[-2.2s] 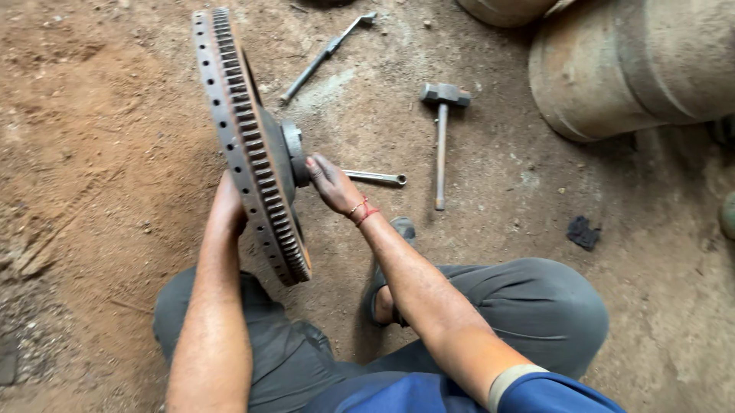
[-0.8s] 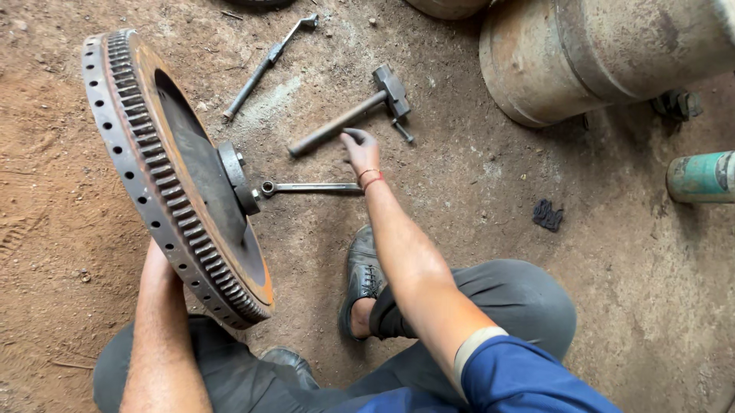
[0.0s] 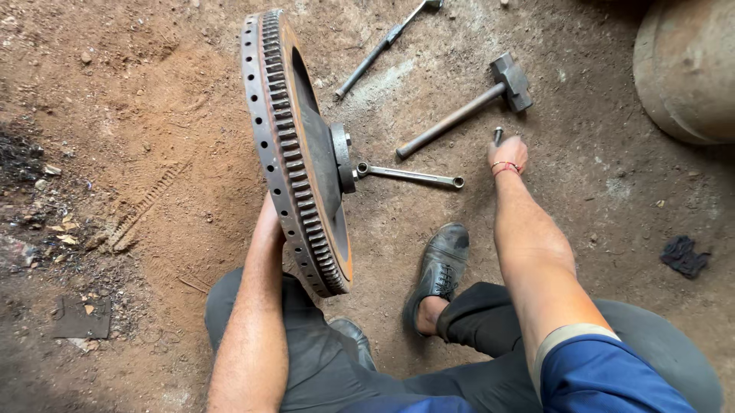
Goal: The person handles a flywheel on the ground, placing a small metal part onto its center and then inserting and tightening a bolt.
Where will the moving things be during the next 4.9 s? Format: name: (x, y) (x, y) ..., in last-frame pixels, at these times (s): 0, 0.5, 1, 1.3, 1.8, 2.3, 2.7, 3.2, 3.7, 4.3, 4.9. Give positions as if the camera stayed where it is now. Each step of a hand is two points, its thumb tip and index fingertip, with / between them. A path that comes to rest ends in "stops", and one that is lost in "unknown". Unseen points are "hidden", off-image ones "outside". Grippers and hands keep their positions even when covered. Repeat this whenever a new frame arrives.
toothed metal flywheel: (296, 155) (328, 148) (321, 159) (306, 171) (295, 173) (293, 175) (291, 178) (300, 183) (303, 174) (315, 175) (326, 174)
steel hex bolt: (497, 138) (473, 14) (336, 126) (381, 199) (318, 274) (302, 277) (301, 284) (264, 302) (329, 288) (345, 277) (335, 271)
steel hex bolt: hidden hidden (382, 139) (385, 193) (392, 244) hidden hidden hidden (348, 188) (355, 173) (329, 192)
left hand: (290, 170)/(297, 177) (324, 168)/(322, 159) (275, 138)/(284, 135) (248, 154)/(256, 139) (342, 236)/(336, 210) (336, 240)/(323, 215) (333, 244)/(323, 218) (271, 256)/(291, 229) (287, 270)/(298, 242) (274, 277)/(284, 248) (265, 287)/(266, 258)
right hand: (492, 143)/(506, 147) (509, 4)/(512, 8) (365, 89)/(344, 59) (395, 185)/(383, 145) (358, 220)/(355, 237) (351, 234)/(350, 246) (356, 246)/(352, 255) (376, 202)/(380, 185) (355, 191)/(356, 190) (362, 177)/(366, 182) (334, 189)/(341, 197)

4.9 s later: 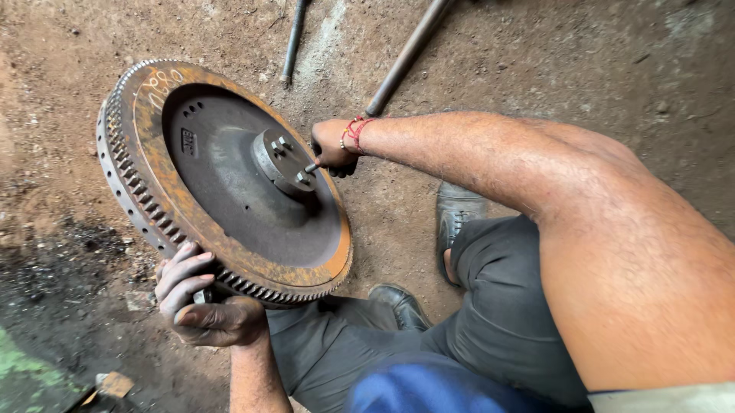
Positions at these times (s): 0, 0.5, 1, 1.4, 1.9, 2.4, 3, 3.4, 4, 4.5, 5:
toothed metal flywheel: (227, 184) (225, 183) (234, 187) (170, 237) (231, 166) (233, 168) (157, 242) (165, 226) (179, 227) (185, 235) (185, 228)
small sledgehammer: (418, 39) (418, 39) (418, 39) (418, 39) (418, 39) (418, 39) (418, 39) (424, 15) (375, 98) (341, 143) (347, 195)
left hand: (182, 316)/(202, 281) (179, 322)/(203, 285) (180, 318)/(208, 281) (163, 317)/(194, 283) (147, 324)/(169, 289) (145, 321)/(166, 291) (141, 319)/(166, 289) (152, 309)/(174, 278) (165, 295)/(193, 264) (167, 295)/(195, 265) (166, 301)/(201, 266)
right hand: (317, 162)/(329, 166) (275, 128)/(304, 114) (274, 118)/(282, 125) outside (257, 119)/(269, 130) (308, 161)/(263, 102) (288, 80)/(301, 83) (407, 14)/(434, 2) (378, 99)/(382, 92) (349, 140)/(351, 121) (349, 188)/(352, 182)

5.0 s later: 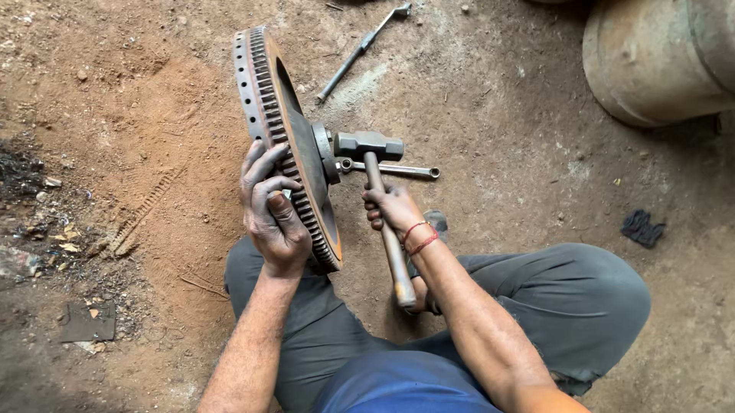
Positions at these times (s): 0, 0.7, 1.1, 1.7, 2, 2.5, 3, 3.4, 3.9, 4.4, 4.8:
toothed metal flywheel: (287, 149) (273, 159) (267, 176) (306, 142) (297, 145) (310, 150) (310, 145) (311, 143) (313, 147) (299, 148) (301, 150)
small sledgehammer: (378, 193) (368, 200) (399, 178) (429, 182) (423, 184) (417, 199) stops
left hand: (279, 191)/(294, 183) (269, 195)/(289, 187) (234, 218)/(262, 199) (307, 157)/(304, 154) (302, 153)/(314, 156) (317, 164)/(313, 157) (315, 160)/(313, 159) (317, 159)/(314, 155) (318, 158)/(316, 155) (304, 163)/(316, 165) (296, 166)/(297, 164)
right hand: (366, 195)/(368, 192) (360, 199)/(362, 198) (391, 178)/(397, 180) (419, 179)/(422, 183) (413, 181)/(412, 184) (323, 134)/(316, 120) (324, 127)/(312, 126) (324, 127)/(318, 138) (331, 132)/(317, 131) (334, 133)/(326, 118) (332, 135)/(324, 118)

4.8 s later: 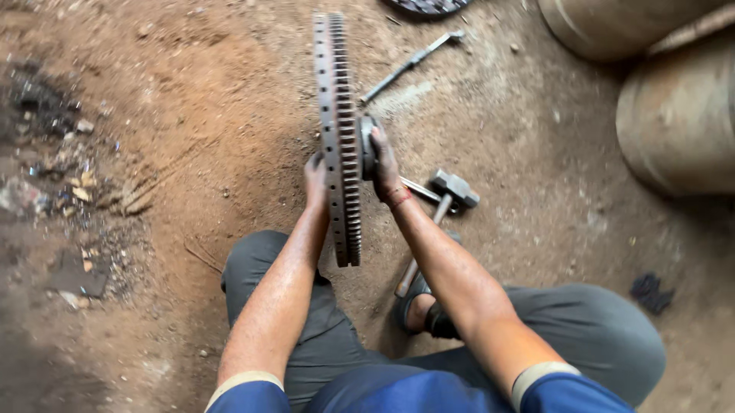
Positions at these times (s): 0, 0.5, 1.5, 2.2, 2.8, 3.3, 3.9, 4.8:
toothed metal flywheel: (340, 140) (343, 136) (325, 138) (342, 140) (345, 142) (340, 144) (344, 148) (349, 148)
left hand: (330, 155)/(330, 154) (342, 165)/(340, 157) (318, 154)/(327, 160) (340, 166)/(335, 159) (343, 163)/(336, 156) (341, 173)/(339, 167) (345, 175)/(341, 166) (343, 167)/(336, 157)
right hand: (378, 131)/(370, 115) (385, 138)/(377, 138) (368, 155)/(370, 161) (373, 158)/(369, 165) (380, 152)/(373, 161) (376, 150)/(384, 178) (375, 153)/(378, 180) (372, 167)/(367, 167)

